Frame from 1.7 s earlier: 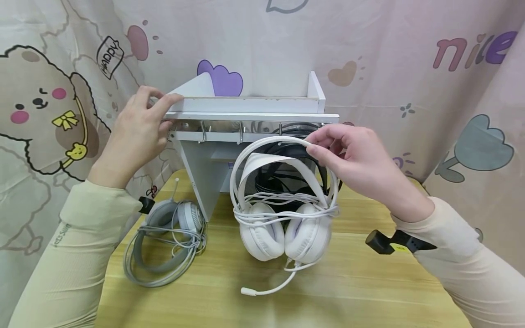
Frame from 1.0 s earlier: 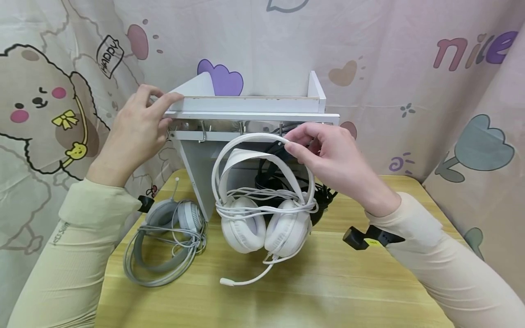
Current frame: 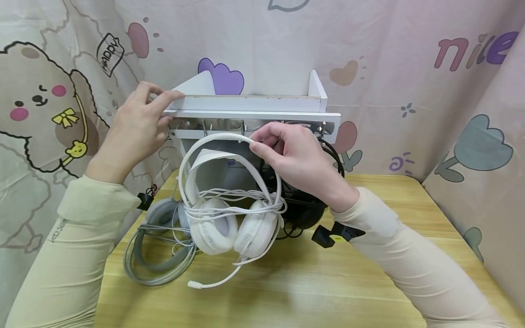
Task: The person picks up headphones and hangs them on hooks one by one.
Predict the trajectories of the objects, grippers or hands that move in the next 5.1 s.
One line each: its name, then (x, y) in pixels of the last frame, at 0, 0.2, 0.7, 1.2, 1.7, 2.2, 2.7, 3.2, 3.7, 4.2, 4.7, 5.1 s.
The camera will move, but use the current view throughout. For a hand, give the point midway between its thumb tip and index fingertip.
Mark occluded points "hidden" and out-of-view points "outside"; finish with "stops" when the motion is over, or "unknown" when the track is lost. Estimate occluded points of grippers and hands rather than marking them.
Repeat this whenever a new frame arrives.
white headset: (231, 196) (226, 199) (218, 197) (218, 190) (215, 183) (213, 179) (215, 178) (221, 176) stops
right hand: (245, 147) (241, 149) (230, 148) (227, 145) (217, 139) (217, 133) (218, 134) (222, 135) (224, 137) stops

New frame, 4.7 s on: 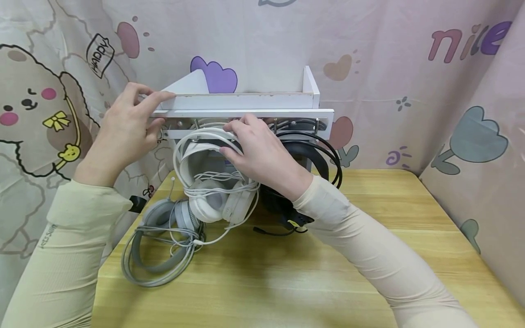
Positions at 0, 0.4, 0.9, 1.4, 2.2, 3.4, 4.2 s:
left hand: (158, 105) (158, 105) (158, 104) (159, 107) (154, 125) (142, 156) (134, 182)
right hand: (217, 140) (219, 140) (226, 138) (236, 137) (247, 140) (273, 127) (284, 116)

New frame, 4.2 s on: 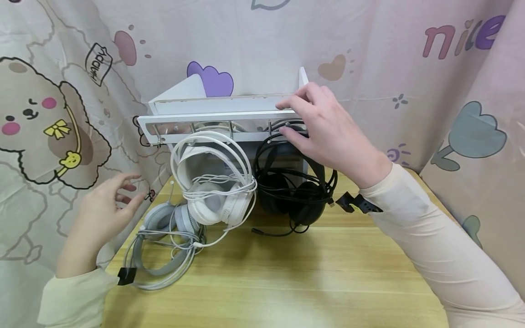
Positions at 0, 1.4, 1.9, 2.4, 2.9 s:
left hand: (133, 186) (119, 245) (120, 259) stops
right hand: (277, 117) (274, 108) (276, 104) (277, 106) (294, 116)

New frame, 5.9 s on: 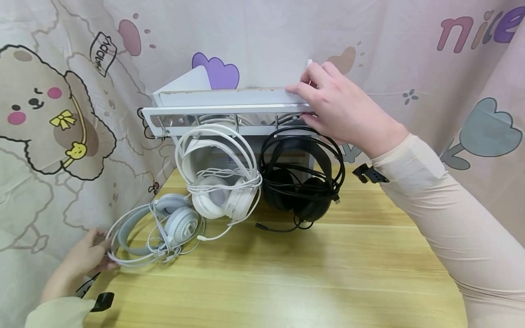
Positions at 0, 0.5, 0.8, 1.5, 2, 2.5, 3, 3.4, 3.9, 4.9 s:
gray headset: (158, 231) (149, 227) (144, 225) (142, 219) (141, 215) (141, 211) (132, 205) (126, 199) (126, 196) (136, 182)
left hand: (101, 240) (95, 229) (87, 215) (85, 202) (90, 193) (96, 183) (92, 173) (88, 165) (92, 157) (109, 137)

